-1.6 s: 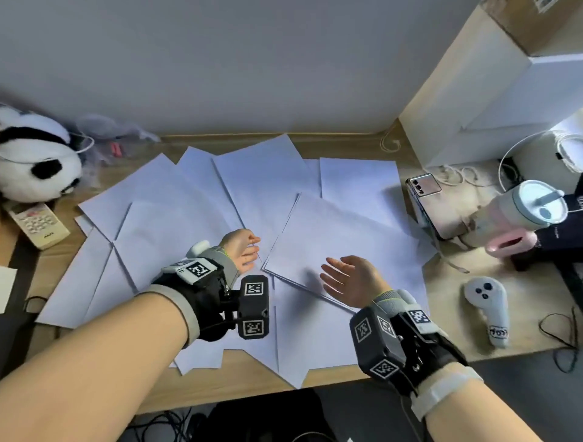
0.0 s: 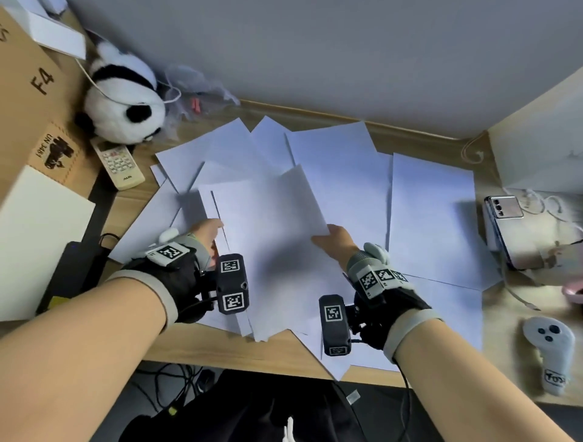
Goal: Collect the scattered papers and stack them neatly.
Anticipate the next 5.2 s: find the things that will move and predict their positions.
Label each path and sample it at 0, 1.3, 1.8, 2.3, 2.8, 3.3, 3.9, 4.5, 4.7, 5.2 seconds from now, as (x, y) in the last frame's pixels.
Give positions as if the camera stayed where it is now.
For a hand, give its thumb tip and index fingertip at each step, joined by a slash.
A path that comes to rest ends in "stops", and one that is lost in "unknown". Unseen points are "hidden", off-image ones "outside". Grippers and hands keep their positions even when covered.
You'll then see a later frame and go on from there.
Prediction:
stack of white paper: (269, 251) (318, 196) (351, 198) (359, 176) (376, 210) (397, 172) (406, 154) (400, 204) (419, 223) (409, 276)
white paper sheet: (433, 219) (433, 219) (433, 219) (437, 211) (438, 195) hidden hidden hidden hidden hidden
white paper sheet: (369, 351) (369, 351) (369, 351) (369, 351) (369, 351) (369, 351) (369, 351) (369, 351) (387, 354) (386, 377)
left hand: (226, 226)/(228, 235) (279, 184)/(284, 183) (326, 187)/(321, 191) (312, 184)/(314, 184) (347, 199)/(340, 198) (361, 189)/(365, 179) (368, 168)/(362, 154) (351, 179)/(355, 190) (328, 244)/(345, 246) (353, 258)/(355, 260)
right hand: (313, 240)/(312, 238) (358, 211)/(355, 204) (387, 212)/(386, 212) (451, 232)/(471, 238) (426, 246)/(418, 243) (425, 211)/(427, 203) (419, 190)/(427, 176) (433, 226)/(427, 221) (446, 256)/(443, 246) (450, 286)/(455, 280)

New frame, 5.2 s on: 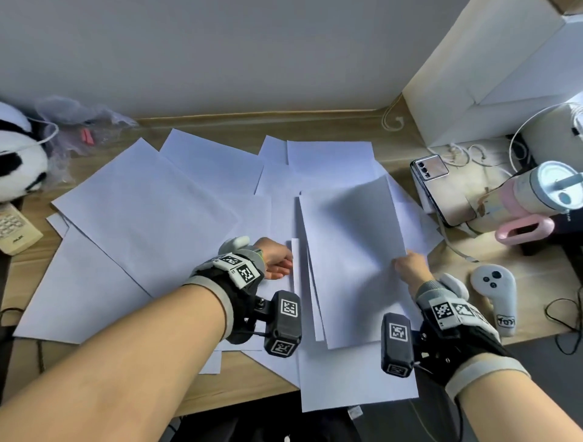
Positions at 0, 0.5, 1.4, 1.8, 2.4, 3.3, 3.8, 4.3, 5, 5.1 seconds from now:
stack of white paper: (355, 260) (319, 250) (297, 226) (308, 227) (303, 230) (317, 231) (326, 274) (304, 240) (313, 246) (311, 244)
creased white paper sheet: (146, 217) (146, 217) (146, 217) (154, 206) (166, 192) (174, 107) (293, 212) hidden hidden hidden
white paper sheet: hidden hidden hidden hidden hidden hidden (204, 207) (217, 227) (225, 176) (241, 165)
left hand: (291, 259)/(292, 261) (265, 204)/(266, 211) (191, 220)/(197, 207) unknown
right hand: (395, 260)/(396, 254) (355, 259)/(350, 255) (337, 226)/(337, 233) (343, 236)/(343, 230) (341, 253)/(355, 256) (365, 257)/(354, 243) (367, 243)/(368, 245) (336, 250)/(339, 247) (351, 257)/(349, 252) (350, 255)/(350, 251)

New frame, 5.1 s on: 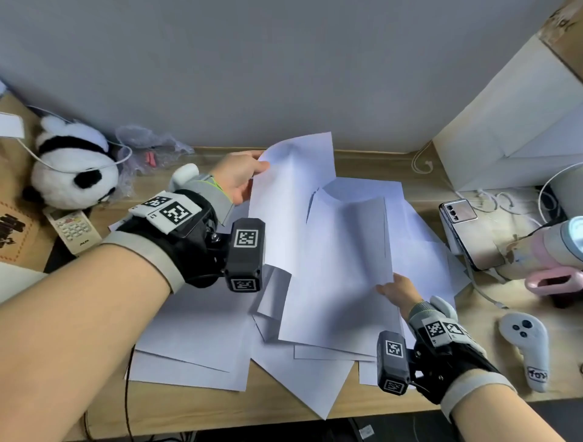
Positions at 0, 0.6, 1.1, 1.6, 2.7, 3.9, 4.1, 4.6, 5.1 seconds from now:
stack of white paper: (339, 273) (331, 268) (323, 269) (324, 193) (304, 255) (268, 243) (261, 243) (271, 252) (289, 265)
white paper sheet: (290, 196) (327, 263) hidden hidden hidden hidden hidden hidden hidden
pair of white paper sheets: hidden (416, 260) (416, 260) (416, 260) (416, 260) (373, 241) (364, 240) (398, 193) hidden
left hand: (266, 168)/(275, 157) (288, 238)/(288, 233) (291, 271)/(291, 263) (287, 213)/(280, 194) (273, 255)/(253, 256) (226, 243)/(211, 238) (220, 246)/(206, 242) (236, 251)/(225, 255) (242, 224)/(238, 247)
right hand: (378, 287)/(377, 284) (392, 256)/(384, 268) (345, 276)/(345, 273) (356, 214)/(359, 210) (423, 300)/(446, 308) (408, 248)/(405, 251) (396, 246)/(397, 249) (421, 219)/(419, 213) (327, 264)/(326, 263)

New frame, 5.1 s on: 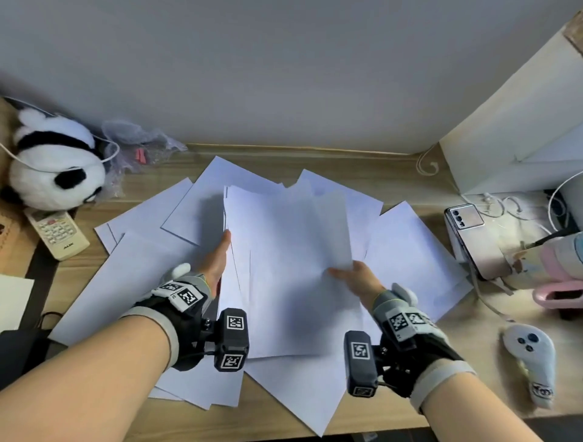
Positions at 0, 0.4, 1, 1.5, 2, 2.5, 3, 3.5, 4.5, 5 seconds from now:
stack of white paper: (287, 272) (259, 255) (242, 257) (250, 258) (264, 272) (268, 278) (271, 278) (261, 275) (250, 292) (274, 272)
few white paper sheets: (357, 205) (357, 205) (316, 191) (327, 221) (333, 206) (401, 147) (278, 270) hidden hidden hidden
white paper sheet: hidden hidden hidden hidden hidden hidden hidden (331, 281) (308, 230) hidden
left hand: (237, 229)/(234, 250) (219, 257)/(201, 258) (201, 263)/(188, 268) (210, 259)/(193, 263) (224, 266)/(205, 266) (232, 272)/(217, 272) (231, 239)/(234, 250) (218, 280)/(215, 269) (209, 238)/(222, 259) (235, 275)/(227, 266)
right hand: (327, 272)/(326, 270) (335, 235)/(337, 244) (310, 202)/(315, 198) (360, 267)/(363, 272) (365, 236)/(363, 249) (446, 189)/(439, 185) (318, 275)/(313, 279) (327, 267)/(328, 275) (343, 273)/(341, 277) (370, 286)/(364, 291)

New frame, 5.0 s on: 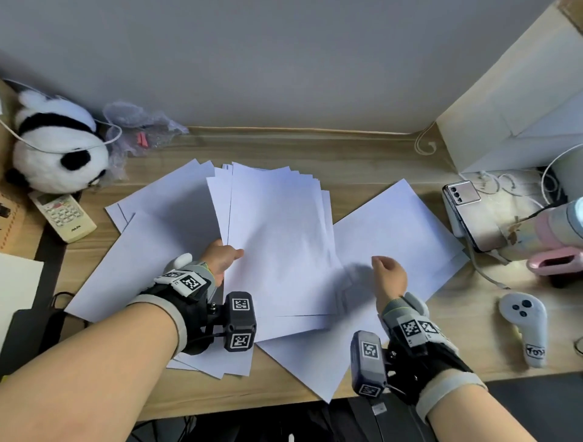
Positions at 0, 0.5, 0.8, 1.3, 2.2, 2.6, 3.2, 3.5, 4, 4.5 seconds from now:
stack of white paper: (278, 251) (297, 257) (299, 259) (297, 262) (301, 259) (331, 173) (337, 181) (334, 183) (340, 170) (332, 169)
white paper sheets: (396, 242) (408, 235) (414, 228) (485, 110) hidden hidden hidden hidden hidden hidden
left hand: (241, 254)/(232, 246) (261, 251)/(261, 242) (258, 259)/(256, 254) (258, 231)/(260, 244) (271, 259)/(259, 260) (294, 199)/(286, 194) (298, 192)/(283, 175) (305, 187)/(278, 172) (309, 169)/(298, 149) (287, 186)/(283, 183)
right hand: (371, 260)/(365, 266) (413, 270)/(417, 279) (397, 263)/(396, 262) (491, 162)/(495, 152) (337, 252)/(352, 254) (362, 203)/(360, 201) (358, 200)/(367, 184) (353, 206)/(363, 186) (361, 191)/(374, 172) (353, 205)/(354, 198)

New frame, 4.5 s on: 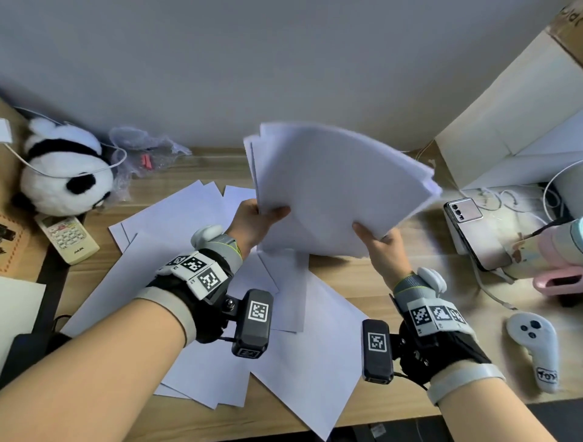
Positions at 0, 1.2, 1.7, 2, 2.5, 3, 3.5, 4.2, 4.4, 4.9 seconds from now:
stack of white paper: (332, 190) (300, 243) (264, 219) (228, 239) (206, 227) (203, 230) (216, 249) (210, 246) (255, 262) (248, 263)
white paper sheet: hidden (356, 224) (388, 202) (418, 142) (293, 276) (308, 272) (314, 248) (286, 230) (269, 260) hidden
white paper sheet: hidden (250, 344) (250, 344) (250, 344) (250, 344) (250, 344) (250, 344) (250, 344) (250, 344) (298, 295)
left hand: (289, 207)/(284, 204) (271, 265)/(252, 267) (234, 248)/(214, 250) (200, 270)/(181, 271) (193, 275)/(179, 275) (190, 265)/(167, 269) (190, 275)/(169, 277) (222, 282)/(216, 285) (208, 247)/(226, 268) (209, 276)/(187, 277)
right hand: (355, 225)/(355, 219) (354, 266)/(347, 268) (427, 246)/(418, 233) (455, 204)/(450, 200) (343, 258)/(341, 263) (353, 248)/(357, 255) (344, 251)/(348, 246) (326, 249)/(323, 244) (307, 265)/(301, 261) (342, 280)/(344, 283)

